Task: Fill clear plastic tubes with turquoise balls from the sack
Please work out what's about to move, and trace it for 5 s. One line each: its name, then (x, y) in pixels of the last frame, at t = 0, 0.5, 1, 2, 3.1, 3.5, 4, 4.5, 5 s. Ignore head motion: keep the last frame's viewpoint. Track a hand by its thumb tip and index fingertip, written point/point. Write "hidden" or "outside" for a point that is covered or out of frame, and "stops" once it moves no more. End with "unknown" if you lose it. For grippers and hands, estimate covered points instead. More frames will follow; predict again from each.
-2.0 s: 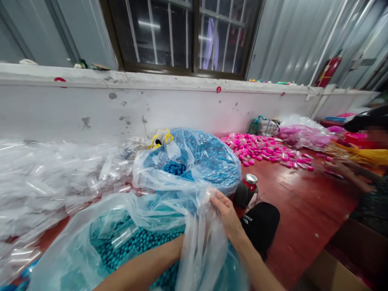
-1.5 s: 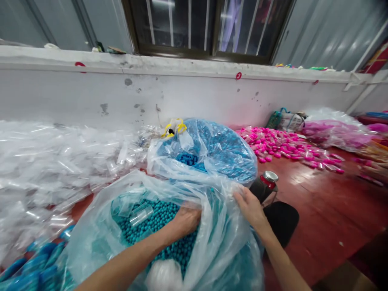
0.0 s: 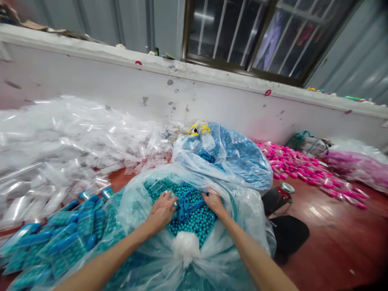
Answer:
clear plastic tube: hidden (173, 205) (174, 208) (172, 215) (181, 224) (188, 221) (184, 217) (191, 218) (183, 216)
left hand: (172, 206)/(177, 199) (172, 217)/(179, 210) (172, 218)/(175, 213) (167, 223)/(170, 212) (182, 224)/(182, 223) (193, 219)/(191, 218) (190, 211)/(191, 212) (197, 215)/(193, 215) (190, 209)/(186, 211)
right hand: (203, 192)/(203, 188) (226, 197)/(217, 191) (227, 195)/(223, 195) (181, 229)/(179, 230) (187, 225)/(187, 229) (207, 205)/(207, 201) (206, 201)/(209, 200) (206, 206)/(205, 202) (202, 206)/(199, 203)

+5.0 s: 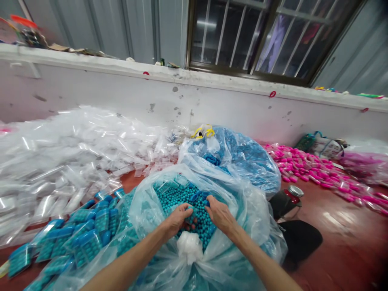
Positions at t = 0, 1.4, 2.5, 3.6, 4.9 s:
clear plastic tube: (190, 217) (190, 223) (187, 222) (189, 226) hidden
blue tube cap: (207, 204) (191, 214) (189, 213) (189, 215) hidden
left hand: (196, 210)/(193, 212) (195, 218)/(194, 211) (193, 216)/(192, 210) (196, 216)/(194, 214) unknown
right hand: (208, 207)/(205, 205) (199, 218)/(191, 216) (198, 218)/(198, 209) (180, 237)/(188, 208) (210, 221)/(215, 219)

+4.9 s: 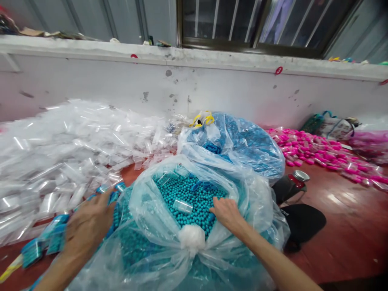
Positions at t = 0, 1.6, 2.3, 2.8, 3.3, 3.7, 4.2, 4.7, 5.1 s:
clear plastic tube: (183, 207) (199, 189) hidden hidden (192, 211) (194, 208) (195, 201) (195, 204) (191, 209)
blue tube cap: (212, 212) (208, 206) hidden hidden (213, 208) (209, 201) (202, 194) (198, 197) (193, 201)
right hand: (211, 210)/(216, 207) (201, 189)/(203, 193) (213, 205)/(211, 202) unknown

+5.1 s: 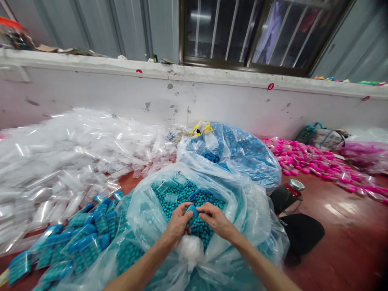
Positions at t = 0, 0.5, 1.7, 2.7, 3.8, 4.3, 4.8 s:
clear plastic tube: (171, 198) (171, 198) (171, 198) (173, 204) (187, 214) (190, 212) (190, 218)
blue tube cap: hidden hidden hidden (212, 200) (195, 208) (195, 204) (192, 210)
left hand: (195, 210)/(193, 205) (194, 209)/(192, 199) (143, 210)/(145, 205) (176, 205)/(176, 204) (194, 209)/(189, 209) (195, 213)/(194, 206) (195, 213)/(193, 204)
right hand: (200, 215)/(195, 214) (190, 229)/(193, 199) (194, 198)/(191, 199) (215, 207)/(210, 208) (201, 210)/(194, 205) (198, 208)/(193, 212) (197, 212)/(193, 221)

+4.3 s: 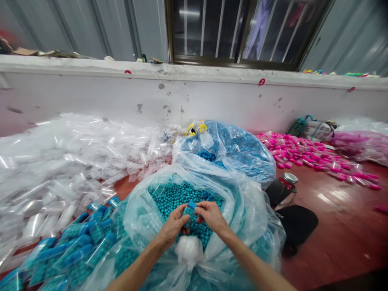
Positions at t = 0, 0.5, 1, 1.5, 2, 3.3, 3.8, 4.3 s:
translucent sack of turquoise balls: (192, 231) (192, 231) (192, 231) (192, 231) (192, 231) (193, 216) (191, 213) (194, 223)
clear plastic tube: (189, 213) (188, 219) (186, 218) (187, 221) (180, 215) hidden hidden hidden
blue tube cap: (192, 205) (190, 211) (188, 211) (188, 211) (180, 205) hidden hidden hidden
left hand: (193, 214)/(192, 207) (193, 214)/(191, 205) (191, 216)/(191, 206) (191, 216)/(192, 205) (179, 210)/(182, 203) (163, 179)/(164, 176) (171, 180)/(170, 176) (176, 182)/(176, 180)
right hand: (195, 209)/(191, 213) (194, 213)/(191, 222) (194, 207)/(193, 200) (182, 234)/(185, 206) (176, 231)/(183, 200) (181, 181)/(176, 181) (175, 184)/(176, 180) unknown

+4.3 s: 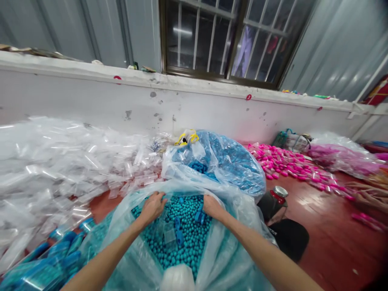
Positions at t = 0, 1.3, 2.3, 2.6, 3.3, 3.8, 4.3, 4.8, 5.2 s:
translucent sack of turquoise balls: (185, 247) (181, 255) stops
clear plastic tube: hidden hidden (171, 237) (161, 240) (173, 224) (177, 254) (177, 249) (177, 245) (177, 241)
left hand: (166, 198)/(166, 195) (170, 238)/(173, 233) (174, 215)/(173, 219) unknown

